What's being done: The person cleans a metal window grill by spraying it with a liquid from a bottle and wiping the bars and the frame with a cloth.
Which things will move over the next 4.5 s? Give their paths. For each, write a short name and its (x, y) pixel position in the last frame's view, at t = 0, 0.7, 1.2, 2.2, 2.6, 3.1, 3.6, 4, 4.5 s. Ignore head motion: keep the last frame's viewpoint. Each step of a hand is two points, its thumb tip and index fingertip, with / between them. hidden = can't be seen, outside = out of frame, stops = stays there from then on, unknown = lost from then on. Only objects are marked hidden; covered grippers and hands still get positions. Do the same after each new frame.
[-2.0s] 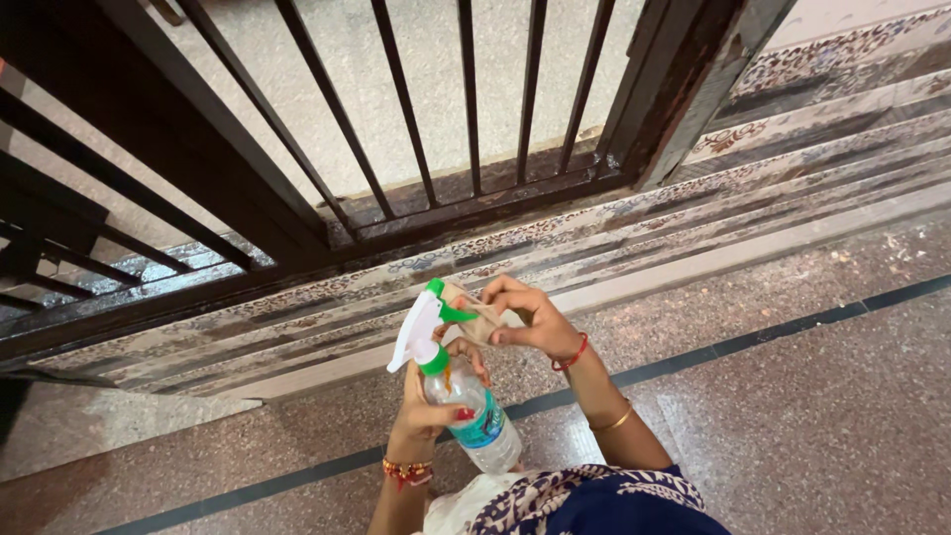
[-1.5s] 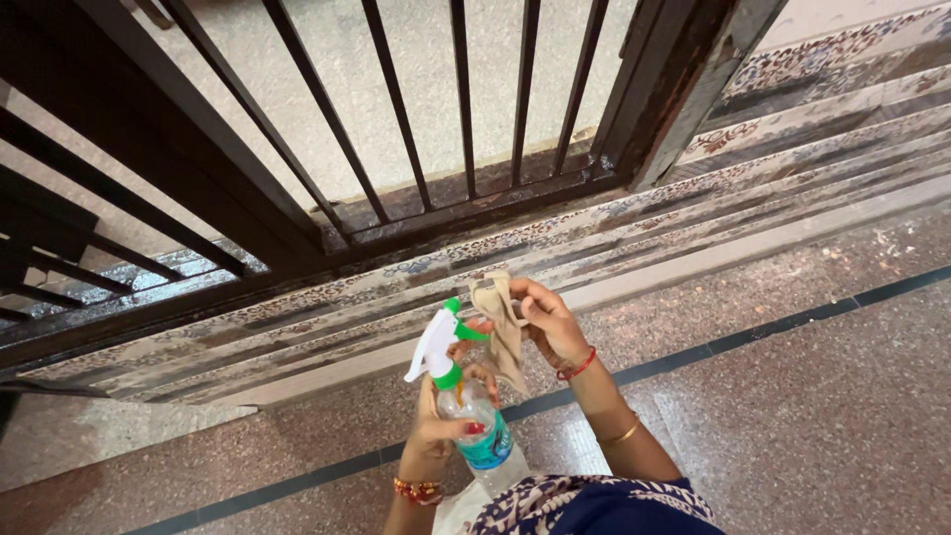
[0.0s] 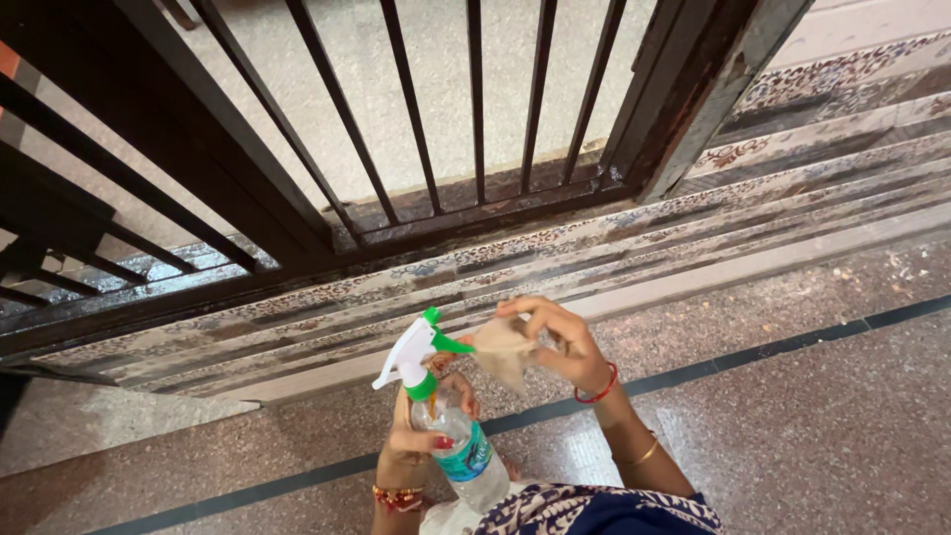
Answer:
clear spray bottle with white and green trigger: (443, 419) (437, 417) (440, 431) (443, 439) (409, 436) (355, 441) (306, 457) (293, 460) (305, 464)
beige cloth: (502, 349) (518, 314) outside (500, 76) (422, 49) (431, 185) (259, 32) (368, 242) (104, 8)
left hand: (442, 440)/(460, 348) (442, 433)/(446, 346) (448, 443)/(437, 358) (460, 451)/(441, 376) (430, 444)/(408, 365) (368, 456)/(369, 377) (320, 470)/(323, 382) (306, 476)/(310, 390) (317, 479)/(329, 412)
right hand: (526, 356)/(539, 347) (521, 294)/(521, 302) outside (522, 82)/(534, 55) (428, 60)/(408, 40) (454, 173)/(451, 155) (264, 47)/(246, 44) (364, 240)/(354, 235) (160, 18)/outside

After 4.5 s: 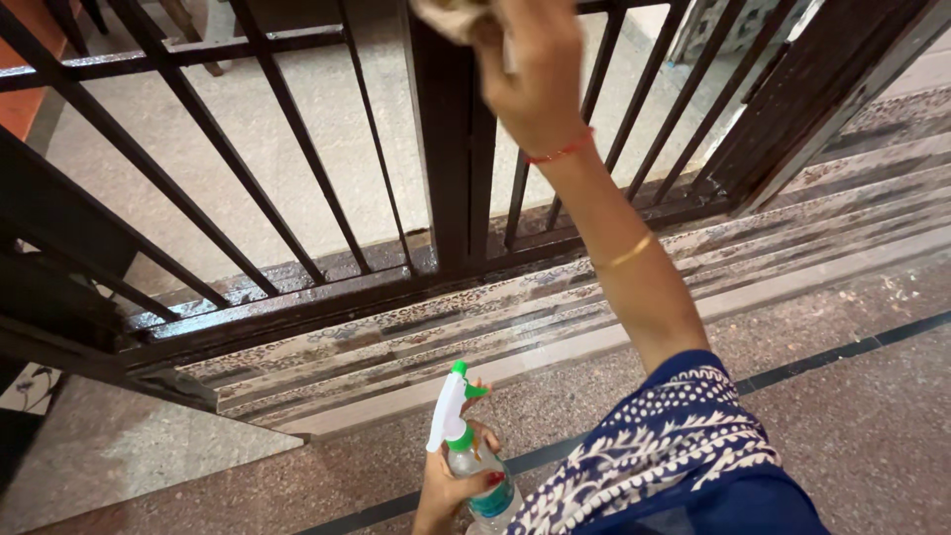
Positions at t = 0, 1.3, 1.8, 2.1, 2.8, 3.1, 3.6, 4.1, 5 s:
clear spray bottle with white and green trigger: (473, 464) (430, 449) (413, 452) (420, 456) (400, 453) (360, 417) (398, 407) (413, 436) (442, 412)
beige cloth: (458, 15) (397, 181) (405, 250) (289, 108) (360, 232) (305, 100) (390, 272) (464, 112) (470, 86)
left hand: (495, 475)/(482, 413) (455, 456)/(423, 395) (436, 454)/(394, 380) (442, 459)/(409, 390) (423, 458)/(386, 389) (388, 426)/(346, 355) (417, 408)/(389, 351) (432, 434)/(404, 379) (466, 429)/(442, 346)
right hand: (490, 26)/outside (406, 189)/(391, 172) (404, 245)/(407, 243) (299, 135)/(281, 114) (368, 231)/(360, 235) (326, 124)/(297, 108) (405, 283)/(388, 278) (467, 131)/(464, 116) (477, 101)/(478, 90)

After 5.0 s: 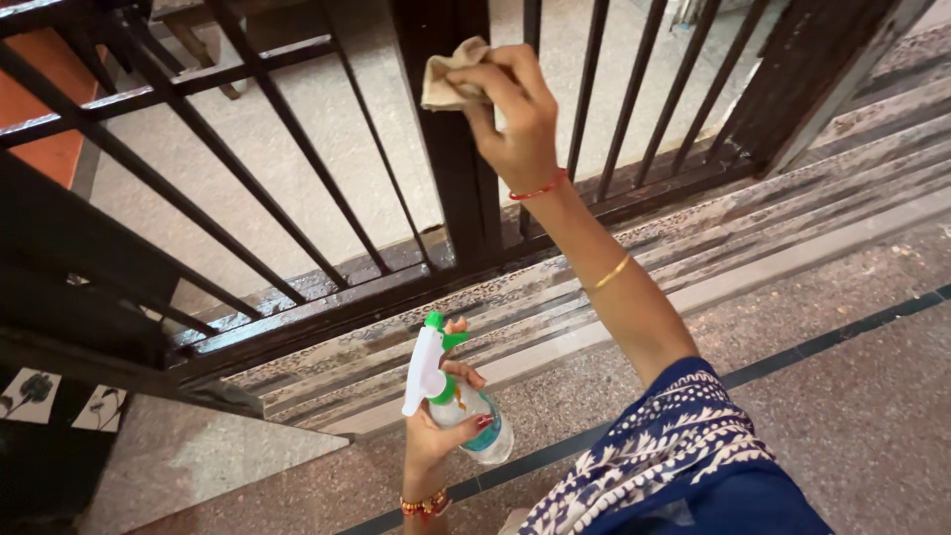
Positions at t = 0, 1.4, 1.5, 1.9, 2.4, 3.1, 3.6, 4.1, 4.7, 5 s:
clear spray bottle with white and green trigger: (458, 404) (603, 425) (604, 425) (611, 417) (620, 420) (620, 436) (585, 433) (497, 458) (455, 471) (449, 473)
beige cloth: (453, 77) (519, 221) (527, 226) (594, 19) (561, 214) (521, 217) (548, 220) (483, 246) (376, 110) (426, 220)
left hand: (482, 419)/(453, 339) (627, 429)/(575, 368) (629, 427)/(575, 368) (640, 420)/(589, 363) (647, 420)/(587, 362) (647, 431)/(593, 386) (613, 429)/(556, 377) (517, 459)/(484, 397) (479, 479)/(456, 407) (469, 480)/(452, 416)
right hand: (462, 92)/(461, 80) (533, 225)/(518, 222) (539, 229)/(523, 224) (592, 38)/(590, 25) (572, 225)/(561, 216) (530, 236)/(515, 219) (560, 235)/(549, 221) (494, 251)/(488, 238) (403, 154)/(356, 124) (440, 251)/(415, 229)

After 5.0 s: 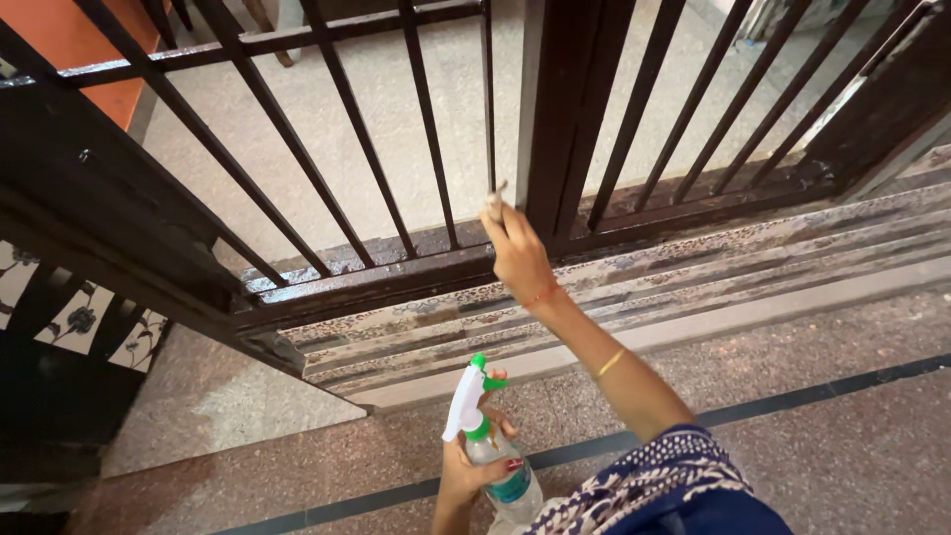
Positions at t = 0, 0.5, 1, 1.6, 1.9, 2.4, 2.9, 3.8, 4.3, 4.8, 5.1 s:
clear spray bottle with white and green trigger: (492, 452) (488, 451) (482, 459) (450, 460) (458, 455) (463, 460) (516, 455) (614, 432) (632, 430) (641, 439) (638, 437)
beige cloth: (495, 202) (516, 212) (457, 264) (349, 287) (470, 258) (474, 226) (475, 257) outside (636, 184) (662, 198) (833, 45)
left hand: (512, 461)/(497, 397) (504, 455)/(487, 388) (498, 464)/(478, 392) (474, 466)/(444, 396) (479, 465)/(454, 398) (487, 467)/(457, 397) (536, 460)/(504, 391) (647, 437)/(596, 372) (662, 430)/(614, 370) (671, 442)/(623, 378) (669, 442)/(620, 379)
right hand: (504, 234)/(483, 210) (516, 227)/(531, 202) (458, 270)/(450, 261) (382, 306)/(337, 287) (470, 282)/(453, 257) (460, 265)/(454, 229) (482, 279)/(463, 262) (690, 19)/outside (626, 198)/(616, 178) (661, 212)/(650, 193) (840, 72)/(854, 49)

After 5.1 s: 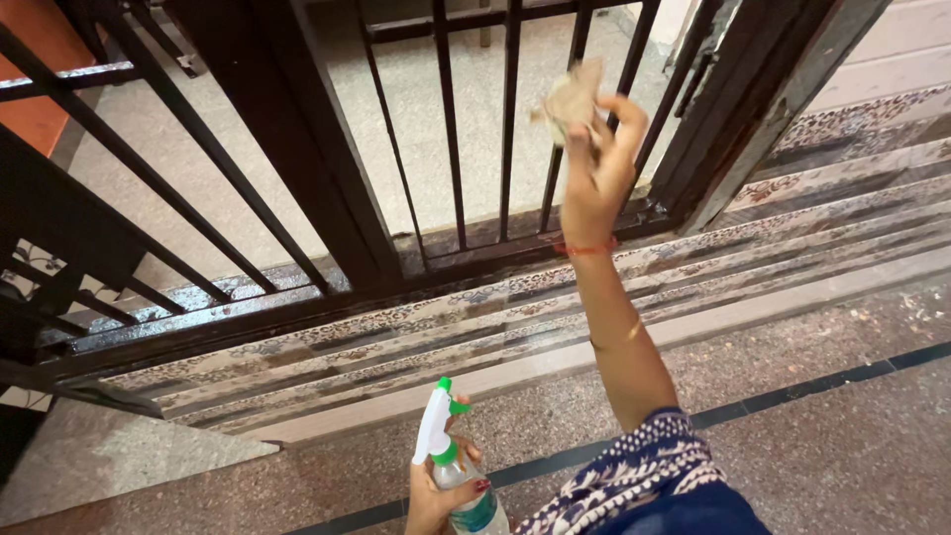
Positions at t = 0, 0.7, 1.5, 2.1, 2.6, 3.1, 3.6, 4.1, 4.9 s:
clear spray bottle with white and green trigger: (458, 477) (461, 465) (450, 470) (427, 480) (406, 477) (385, 466) (403, 457) (465, 462) (482, 470)
beige cloth: (571, 101) (490, 181) (506, 230) (543, 136) (505, 172) (512, 239) (505, 238) (564, 234) (559, 126)
left hand: (482, 483)/(454, 417) (484, 473)/(455, 406) (475, 478)/(451, 414) (448, 486)/(431, 416) (426, 484)/(413, 415) (405, 473)/(393, 404) (424, 463)/(414, 396) (486, 466)/(460, 402) (507, 474)/(479, 415)
right hand: (578, 127)/(594, 104) (495, 174)/(496, 182) (523, 250)/(517, 224) (552, 150)/(548, 128) (505, 171)/(500, 171) (525, 258)/(512, 242) (520, 250)/(508, 239) (577, 225)/(575, 215) (554, 132)/(546, 127)

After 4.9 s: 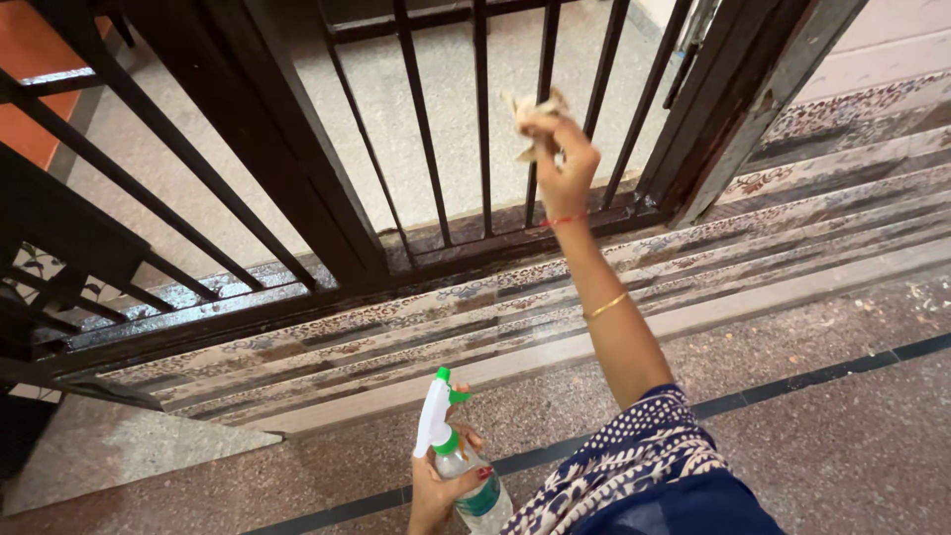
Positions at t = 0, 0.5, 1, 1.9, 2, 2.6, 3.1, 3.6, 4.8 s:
clear spray bottle with white and green trigger: (462, 465) (467, 463) (466, 462) (475, 482) (473, 481) (456, 472) (451, 462) (425, 436) (427, 427)
beige cloth: (536, 119) (522, 218) (545, 72) (524, 226) (542, 225) (502, 235) (504, 223) (557, 225) (542, 229)
left hand: (486, 469)/(461, 411) (488, 468)/(460, 403) (491, 471)/(462, 405) (498, 486)/(474, 419) (497, 491)/(469, 420) (478, 478)/(448, 415) (471, 468)/(441, 404) (441, 440)/(413, 377) (449, 429)/(417, 370)
right hand: (532, 125)/(522, 119) (524, 233)/(512, 223) (544, 69)/(565, 35) (532, 221)/(534, 212) (549, 227)/(549, 216) (502, 249)/(495, 236) (505, 224)/(496, 212) (558, 242)/(552, 221) (534, 233)/(523, 236)

